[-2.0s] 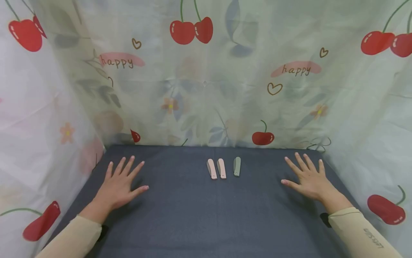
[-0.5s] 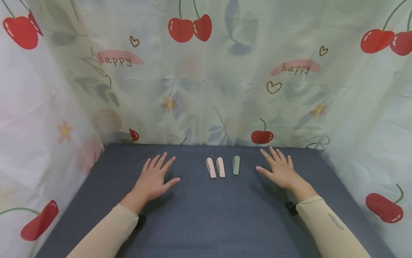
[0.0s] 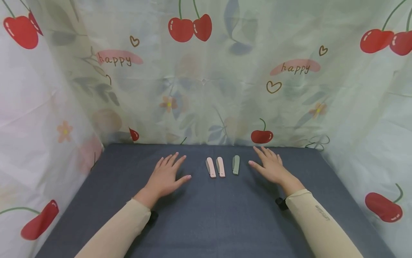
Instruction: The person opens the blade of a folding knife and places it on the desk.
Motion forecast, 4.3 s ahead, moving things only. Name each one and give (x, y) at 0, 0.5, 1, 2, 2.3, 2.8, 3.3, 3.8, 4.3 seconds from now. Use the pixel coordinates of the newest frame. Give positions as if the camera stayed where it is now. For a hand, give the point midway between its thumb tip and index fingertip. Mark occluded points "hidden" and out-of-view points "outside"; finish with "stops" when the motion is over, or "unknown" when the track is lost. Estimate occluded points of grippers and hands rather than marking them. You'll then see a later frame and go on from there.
green folding knife: (236, 165) (236, 165) (236, 165) (236, 167) (236, 171) (234, 173) (230, 175) (229, 177) (227, 181)
left hand: (189, 165) (196, 163) (201, 160) (211, 160) (216, 161) (222, 164) (224, 164) (224, 166) (223, 171)
right hand: (250, 153) (243, 152) (238, 151) (235, 158) (235, 162) (233, 163) (230, 163) (229, 164) (226, 167)

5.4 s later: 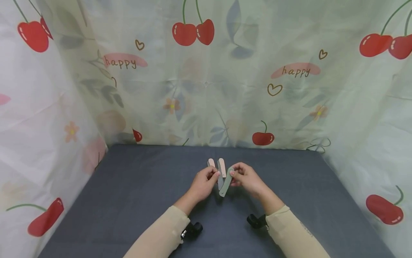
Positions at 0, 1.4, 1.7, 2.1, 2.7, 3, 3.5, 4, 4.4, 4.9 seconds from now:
green folding knife: (225, 186) (223, 186) (223, 189) (222, 193) (223, 179) (223, 172) (222, 165) (221, 169) (222, 174) (224, 181)
left hand: (219, 173) (209, 174) (208, 176) (207, 180) (203, 171) (202, 168) (199, 164) (200, 167) (201, 174) (203, 182)
right hand: (229, 170) (232, 173) (231, 177) (231, 181) (235, 171) (236, 166) (236, 162) (234, 166) (235, 172) (238, 178)

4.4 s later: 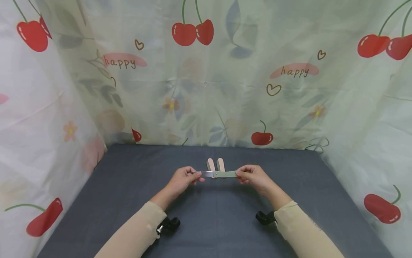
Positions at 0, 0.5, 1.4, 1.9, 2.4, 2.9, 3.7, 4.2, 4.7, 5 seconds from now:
green folding knife: (221, 174) (223, 181) (235, 183) (238, 186) stops
pink folding knife: (221, 167) (221, 167) (221, 167) (221, 167) (221, 167) (221, 167) (229, 169) (232, 173) stops
left hand: (200, 174) (202, 182) (204, 175) (205, 169) (214, 163) (221, 162) (224, 169) (227, 171) (226, 172) (227, 174)
right hand: (235, 172) (237, 178) (247, 180) (250, 183) (252, 184) (254, 184) (254, 183) (251, 175) (241, 170) (237, 167)

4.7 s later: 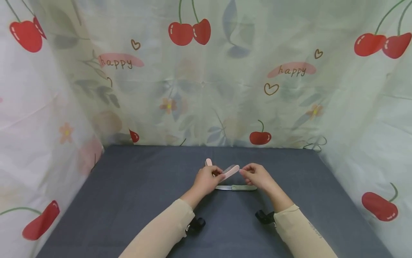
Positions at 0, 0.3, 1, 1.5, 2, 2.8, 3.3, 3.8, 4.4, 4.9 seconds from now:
pink folding knife: (229, 173) (229, 175) (223, 188) (221, 192) (223, 192) (224, 190) (222, 194) (221, 200) (221, 192) (220, 179)
left hand: (224, 172) (225, 174) (223, 178) (221, 179) (216, 178) (205, 180) (204, 181) (204, 186) (200, 182) (197, 174)
right hand: (239, 170) (236, 167) (227, 173) (222, 176) (225, 175) (233, 177) (231, 181) (230, 187) (233, 182) (234, 174)

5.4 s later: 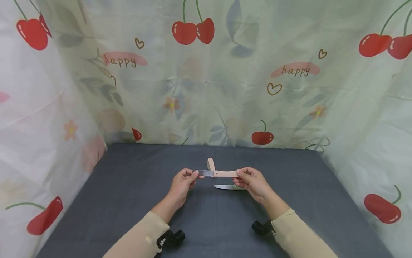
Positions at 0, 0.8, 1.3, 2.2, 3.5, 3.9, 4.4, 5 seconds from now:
pink folding knife: (221, 173) (222, 187) (220, 191) (220, 198) stops
left hand: (198, 172) (199, 188) (197, 191) (199, 178) (208, 166) (207, 169) (206, 171) (206, 172)
right hand: (235, 171) (235, 183) (235, 188) (234, 194) (237, 195) (239, 195) (238, 183) (226, 167)

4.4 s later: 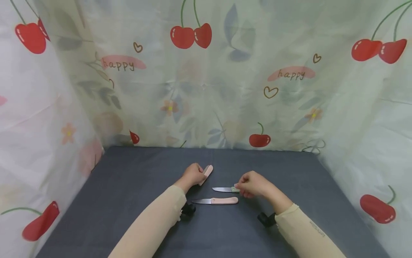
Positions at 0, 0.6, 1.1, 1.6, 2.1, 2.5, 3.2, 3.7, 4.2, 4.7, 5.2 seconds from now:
pink folding knife: (206, 174) (205, 175) (209, 178) (210, 183) (209, 189) (210, 190) (211, 187) (210, 190) (209, 195) (208, 191) (206, 179)
left hand: (204, 174) (204, 175) (208, 178) (209, 179) (208, 178) (205, 176) (195, 175) (194, 176) (193, 181) (189, 179) (185, 172)
right hand: (236, 185) (224, 169) (216, 168) (212, 169) (209, 173) (213, 173) (222, 176) (222, 180) (220, 185) (219, 182) (220, 173)

